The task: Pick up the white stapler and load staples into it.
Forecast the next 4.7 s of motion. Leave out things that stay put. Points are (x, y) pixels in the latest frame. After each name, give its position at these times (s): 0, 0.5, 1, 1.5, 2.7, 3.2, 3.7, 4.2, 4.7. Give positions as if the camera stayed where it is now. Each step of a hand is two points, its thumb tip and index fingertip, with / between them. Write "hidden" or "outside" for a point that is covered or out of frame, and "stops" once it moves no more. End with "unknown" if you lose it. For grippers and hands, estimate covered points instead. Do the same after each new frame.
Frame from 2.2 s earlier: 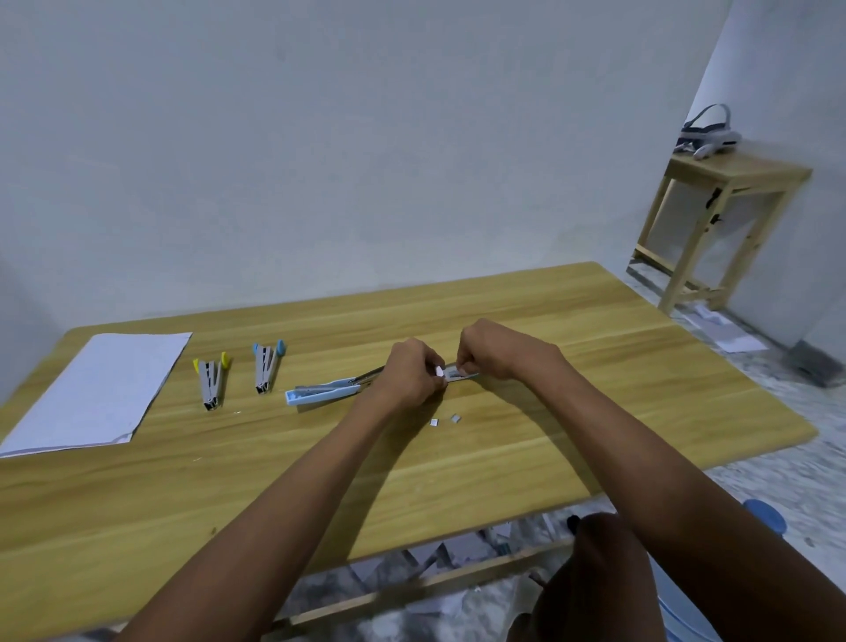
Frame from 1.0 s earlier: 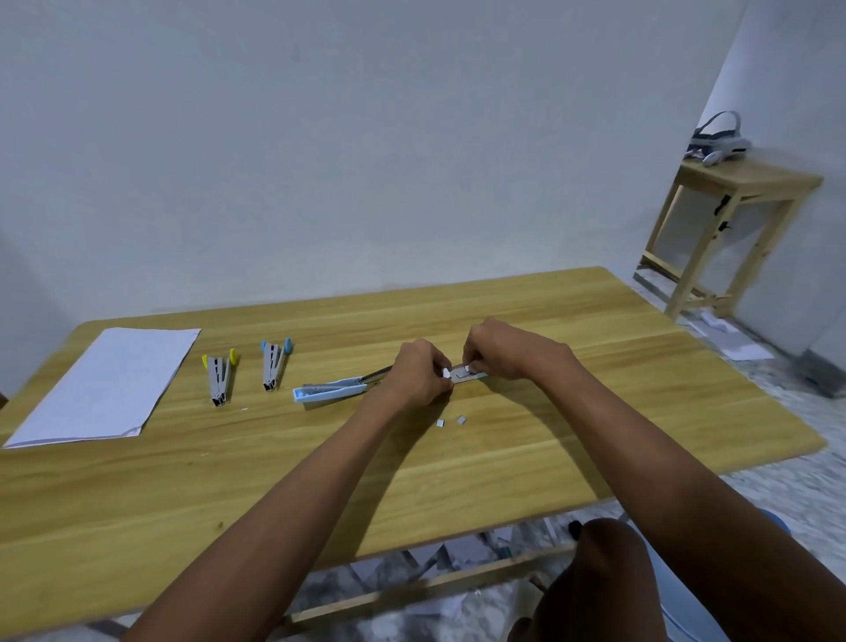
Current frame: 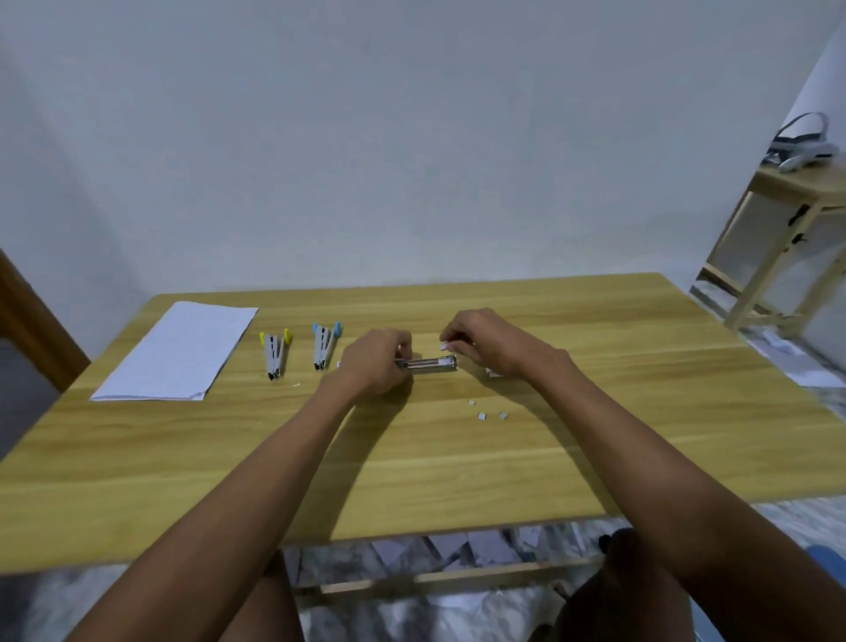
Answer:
light blue and white stapler: (407, 363) (421, 354) (431, 349) (428, 348) (392, 357) (387, 359) (383, 359) (384, 362) (373, 326)
strip of staples: (444, 345) (450, 343) (452, 340) (447, 337) (420, 348) (419, 347) (418, 348) hidden hidden
left hand: (411, 369)/(408, 362) (425, 361)/(410, 357) (432, 358)/(411, 378) (436, 347)/(409, 373) (411, 350)/(404, 375) (408, 351)/(404, 376) (408, 350)/(402, 374) (414, 354)/(411, 386) (372, 337)/(354, 306)
right hand: (450, 341)/(445, 340) (459, 339)/(451, 340) (459, 336)/(453, 336) (452, 334)/(446, 333) (436, 344)/(426, 348) (437, 344)/(423, 347) (427, 343)/(420, 346) (432, 356)/(427, 348) (428, 347)/(429, 349)

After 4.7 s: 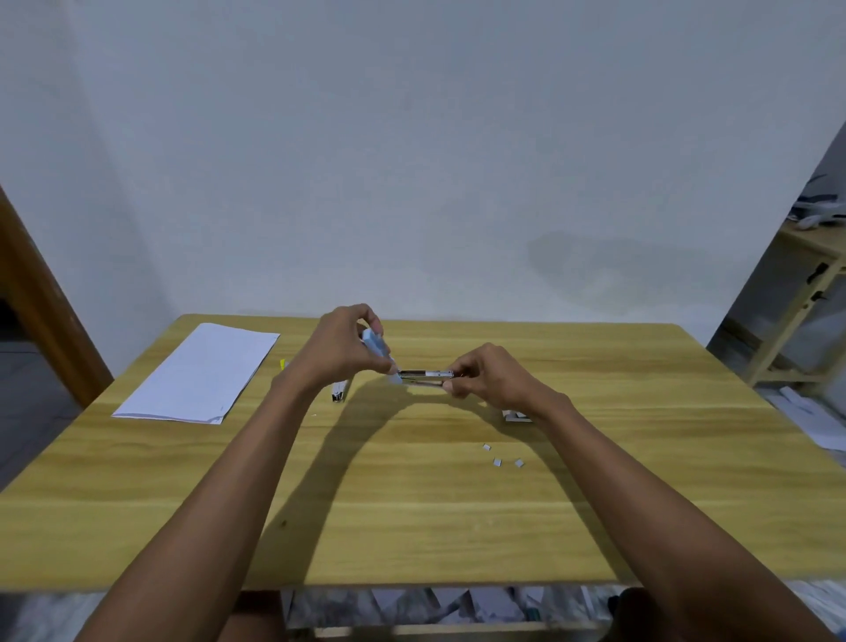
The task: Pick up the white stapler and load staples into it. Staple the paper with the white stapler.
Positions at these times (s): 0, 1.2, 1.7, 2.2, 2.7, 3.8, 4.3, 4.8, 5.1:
light blue and white stapler: (403, 369) (461, 404) (461, 404) (420, 382) (359, 347) (295, 350) (350, 292) (387, 285) (395, 282)
small green staple box: (516, 416) (544, 412) (537, 416) stops
white paper sheets: (200, 373) (200, 373) (200, 373) (200, 373) (212, 367) (242, 380) (300, 329) (327, 318) (339, 336)
left hand: (394, 374)/(378, 342) (504, 411)/(508, 408) (454, 376)/(465, 365) (395, 392)/(394, 398) (197, 381)/(198, 370) (200, 385)/(181, 376) (254, 318)/(241, 317) (290, 321)/(297, 305) (285, 324)/(304, 320)
right hand: (447, 387)/(448, 389) (572, 409)/(571, 413) (517, 378)/(518, 395) (423, 365)/(431, 390) (377, 297)/(339, 331) (281, 344)/(305, 363) (340, 307)/(347, 312) (366, 307)/(369, 297) (372, 308)/(378, 296)

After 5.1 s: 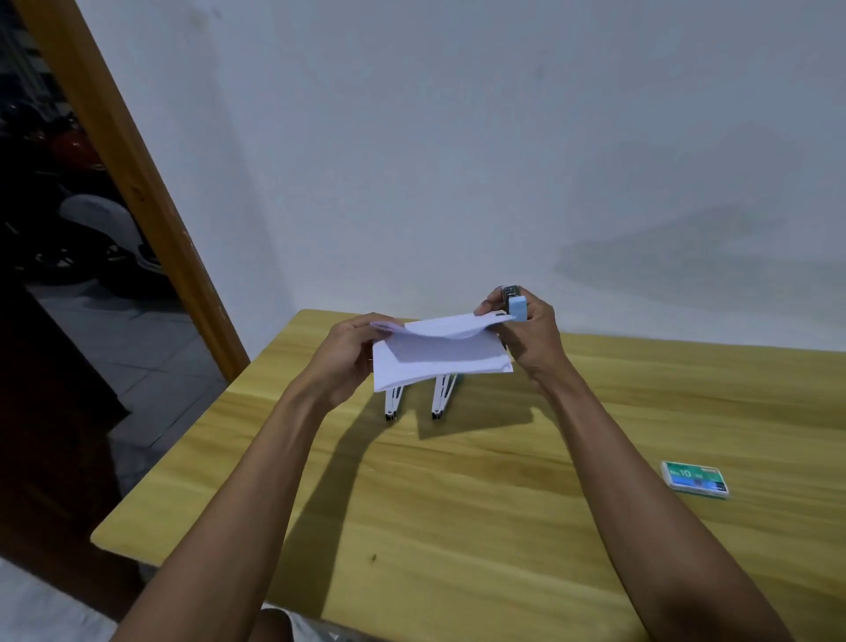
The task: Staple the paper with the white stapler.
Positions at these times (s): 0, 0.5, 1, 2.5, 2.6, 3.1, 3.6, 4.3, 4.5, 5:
light blue and white stapler: (514, 307) (523, 328) (501, 314) (520, 315) (519, 315) (520, 312) (518, 309) (455, 340) (447, 345) (459, 336)
white paper sheets: (442, 349) (431, 333) (425, 333) (448, 348) (447, 348) (447, 343) (444, 340) (398, 280) (406, 282) (418, 283)
left hand: (386, 335)/(405, 334) (358, 335)/(388, 335) (394, 328)/(380, 296) (396, 313)/(397, 302) (395, 315)/(401, 309) (386, 303)/(404, 324) (414, 342)/(397, 292) (400, 302)/(376, 276) (408, 303)/(384, 277) (414, 299)/(402, 277)
right hand: (481, 320)/(489, 307) (492, 298)/(484, 308) (463, 311)/(471, 313) (479, 304)/(479, 316) (476, 305)/(478, 317) (478, 299)/(487, 314) (480, 297)/(488, 310) (452, 295)/(426, 327) (441, 302)/(416, 332) (446, 296)/(433, 320)

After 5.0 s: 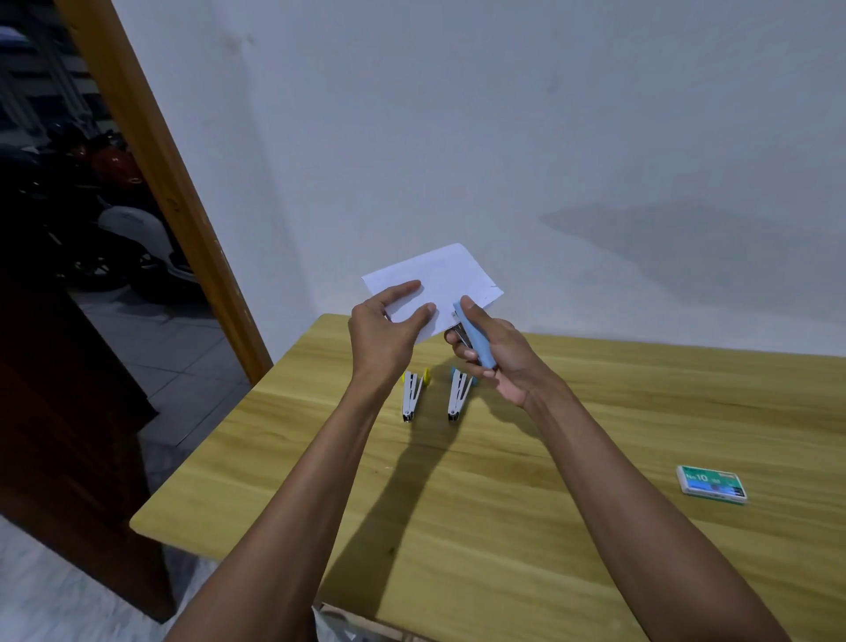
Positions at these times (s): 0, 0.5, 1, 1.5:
light blue and white stapler: (473, 335) (470, 336) (490, 315) (490, 323)
white paper sheets: (435, 287) (439, 295) (434, 292) (408, 317)
left hand: (431, 302)/(420, 282) (418, 305)/(419, 292) (415, 307)/(414, 292) (381, 334)/(372, 318)
right hand: (462, 299)/(449, 322) (456, 307)/(469, 341) (454, 311)/(469, 323) (470, 311)/(476, 322)

